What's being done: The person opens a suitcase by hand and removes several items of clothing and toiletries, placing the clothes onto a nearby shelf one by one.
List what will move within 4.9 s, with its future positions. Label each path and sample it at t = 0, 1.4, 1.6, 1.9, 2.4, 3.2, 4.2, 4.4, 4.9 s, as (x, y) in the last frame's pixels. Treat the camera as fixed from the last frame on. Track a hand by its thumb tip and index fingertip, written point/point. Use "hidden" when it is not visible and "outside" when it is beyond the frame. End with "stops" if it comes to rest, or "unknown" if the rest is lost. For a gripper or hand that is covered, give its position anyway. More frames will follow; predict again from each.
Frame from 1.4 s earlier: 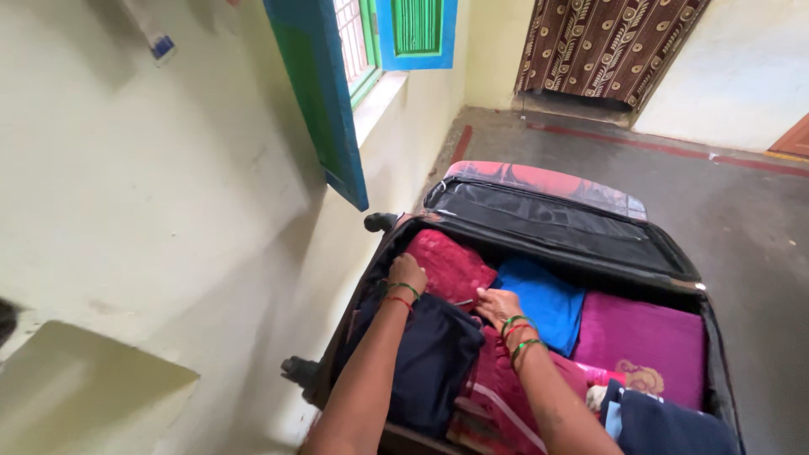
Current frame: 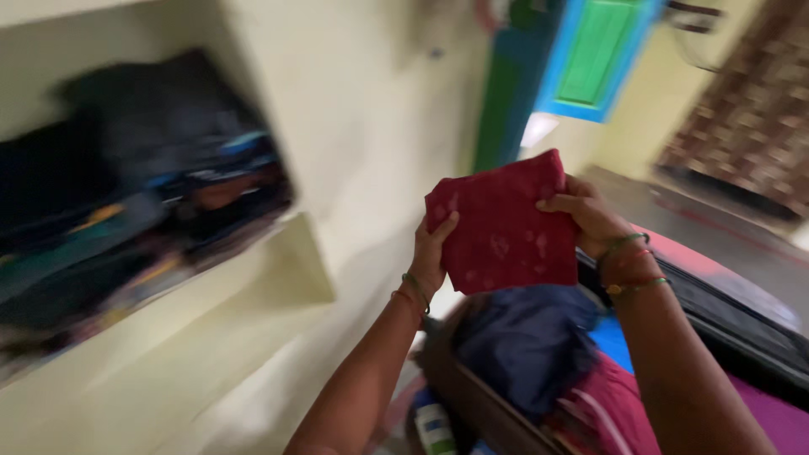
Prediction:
folded red patterned cloth: (503, 227) (45, 178) stops
folded bright blue cloth: (612, 343) (612, 343) (612, 343) (612, 343) (630, 354) (635, 345) (225, 234) outside outside
left hand: (455, 212)/(458, 200) outside (76, 191)/(24, 170) (480, 260)/(470, 243) (591, 340)/(585, 337) (589, 334)/(570, 330) (176, 258)/(162, 221) outside outside
right hand: (539, 203)/(529, 185) (135, 166)/(108, 131) (357, 164)/(357, 142) (628, 266)/(631, 270) (656, 384)/(664, 409) (660, 362)/(666, 368) (312, 244)/(291, 219) (85, 172)/(71, 132) (60, 179)/(25, 137)

